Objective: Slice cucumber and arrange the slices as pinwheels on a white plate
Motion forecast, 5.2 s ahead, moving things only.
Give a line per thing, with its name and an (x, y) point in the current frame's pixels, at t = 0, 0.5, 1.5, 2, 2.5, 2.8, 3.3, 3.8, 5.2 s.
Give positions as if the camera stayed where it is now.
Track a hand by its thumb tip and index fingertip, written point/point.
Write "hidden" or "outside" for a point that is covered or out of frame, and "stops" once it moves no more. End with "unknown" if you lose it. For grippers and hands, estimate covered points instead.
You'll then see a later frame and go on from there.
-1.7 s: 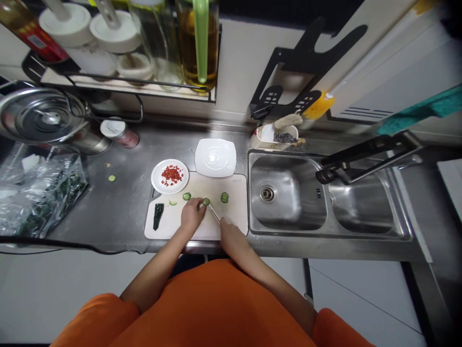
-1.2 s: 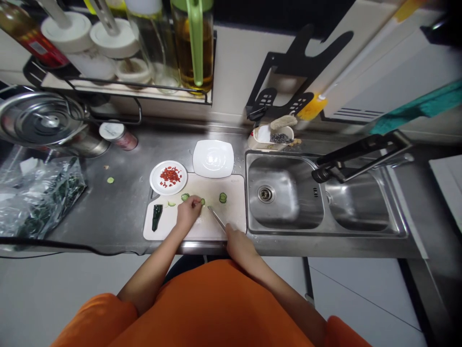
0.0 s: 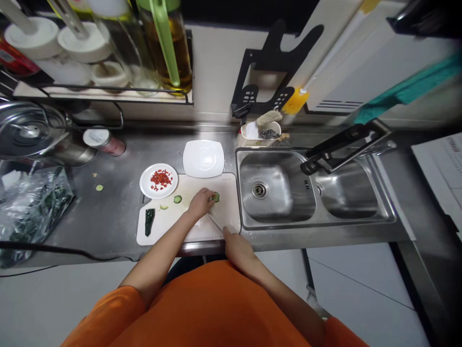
black-handled kitchen knife: (217, 224) (217, 223) (217, 223) (219, 219) (214, 215) (207, 216) (206, 216) (205, 216) (213, 221)
cucumber slice: (215, 197) (216, 196) (215, 197) (200, 204) stops
left hand: (212, 201)/(216, 197) (213, 198)/(215, 195) (214, 195)/(214, 198) (197, 202)/(197, 204) (191, 204)/(193, 200) (193, 207)/(194, 202) (193, 207)/(194, 201) (193, 207)/(194, 202) (193, 202)/(196, 204)
right hand: (234, 242)/(225, 235) (234, 241)/(225, 234) (234, 242)/(225, 234) (236, 239)/(228, 231) (228, 232)/(221, 224) (220, 231)/(214, 224) (218, 232)/(213, 225) (217, 232)/(212, 225) (230, 240)/(222, 234)

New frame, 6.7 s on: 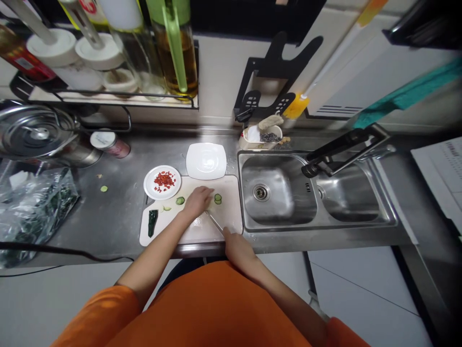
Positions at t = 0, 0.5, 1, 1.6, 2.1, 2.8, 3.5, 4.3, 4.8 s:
black-handled kitchen knife: (217, 224) (217, 223) (216, 219) (215, 217) (210, 218) (209, 218) (214, 221) (216, 222) (217, 224)
cucumber slice: (218, 198) (216, 199) (199, 206) (199, 205) (199, 205) (199, 204) (199, 205) (181, 199) (180, 200)
left hand: (208, 196)/(212, 189) (213, 198)/(214, 198) (198, 206)/(200, 205) (198, 208)/(197, 204) (198, 207)/(197, 205) (198, 207)/(198, 204) (198, 208)/(199, 202) (176, 200)/(176, 199) (213, 199)/(220, 195)
right hand: (234, 240)/(225, 235) (234, 241)/(225, 234) (233, 237)/(225, 229) (229, 234)/(222, 227) (223, 232)/(217, 228) (222, 232)/(216, 228) (229, 238)/(222, 234) (234, 241)/(225, 235) (233, 239)/(225, 235)

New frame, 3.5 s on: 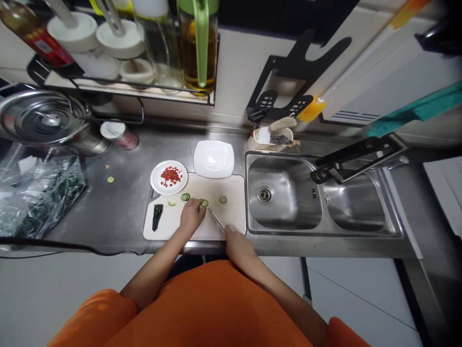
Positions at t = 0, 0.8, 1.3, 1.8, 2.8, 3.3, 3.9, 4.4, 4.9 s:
cucumber slice: (204, 203) (186, 196) (185, 197) (185, 197) (185, 197) (185, 197) (185, 197) (185, 197) hidden
cucumber slice: (223, 200) (223, 200) (223, 200) (222, 200) (206, 204) (206, 204) (206, 204) (206, 203) (192, 198)
left hand: (203, 206)/(204, 200) (182, 197)/(182, 196) (218, 198)/(226, 194) (220, 199)/(224, 200) (202, 206)/(204, 201) (203, 206)/(204, 202) (203, 206)/(205, 202) (203, 206)/(204, 204) (191, 200)/(190, 200)

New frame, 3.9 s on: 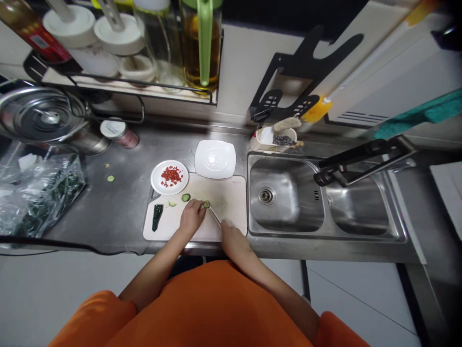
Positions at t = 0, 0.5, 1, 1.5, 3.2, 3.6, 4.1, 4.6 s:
black-handled kitchen knife: (217, 218) (218, 223) (221, 223) (222, 225) (238, 218) stops
white square plate: (215, 159) (215, 159) (215, 159) (215, 159) (215, 160) (216, 163) (213, 199) (213, 202)
cucumber slice: (206, 204) (207, 204) (192, 199) (187, 197) stops
left hand: (204, 207)/(206, 203) (203, 206)/(205, 204) (191, 201)/(191, 200) (185, 198)/(187, 196) unknown
right hand: (230, 233)/(223, 227) (233, 239)/(225, 234) (238, 243)/(229, 235) (236, 240)/(230, 231) (238, 164)/(237, 162) (239, 169)/(238, 168) (237, 203)/(235, 203) (235, 207)/(235, 205)

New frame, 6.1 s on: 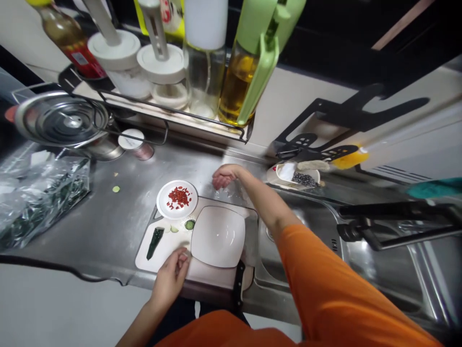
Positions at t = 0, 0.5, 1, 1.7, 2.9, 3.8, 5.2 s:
cucumber slice: (190, 225) (190, 225) (190, 225) (188, 225) (188, 225) (217, 229) (221, 218)
left hand: (186, 260)/(186, 251) (182, 235)/(181, 226) (188, 229)/(188, 223) (188, 228)/(186, 222) (181, 227)/(183, 226) (212, 232)/(215, 228) (214, 227)/(222, 216)

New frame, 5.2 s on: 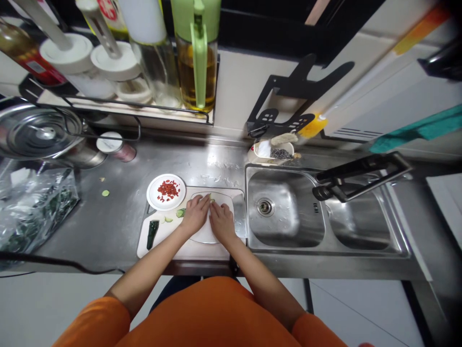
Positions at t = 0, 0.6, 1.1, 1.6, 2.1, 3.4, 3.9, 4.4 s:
cucumber slice: (180, 213) (180, 213) (180, 213) (180, 213) (180, 213) (180, 214) (176, 214) (201, 214)
left hand: (205, 209)/(212, 199) (206, 209)/(213, 198) (205, 211)/(211, 200) (205, 212)/(211, 200) (174, 216)/(175, 208) (176, 215)/(177, 216) (176, 215)/(174, 217) (199, 210)/(201, 214)
right hand: (213, 215)/(209, 205) (213, 214)/(211, 204) (212, 215)/(211, 205) (213, 215)/(211, 205) (216, 218)/(214, 212) (206, 220)/(204, 219) (201, 218)/(198, 215) (204, 213)/(205, 214)

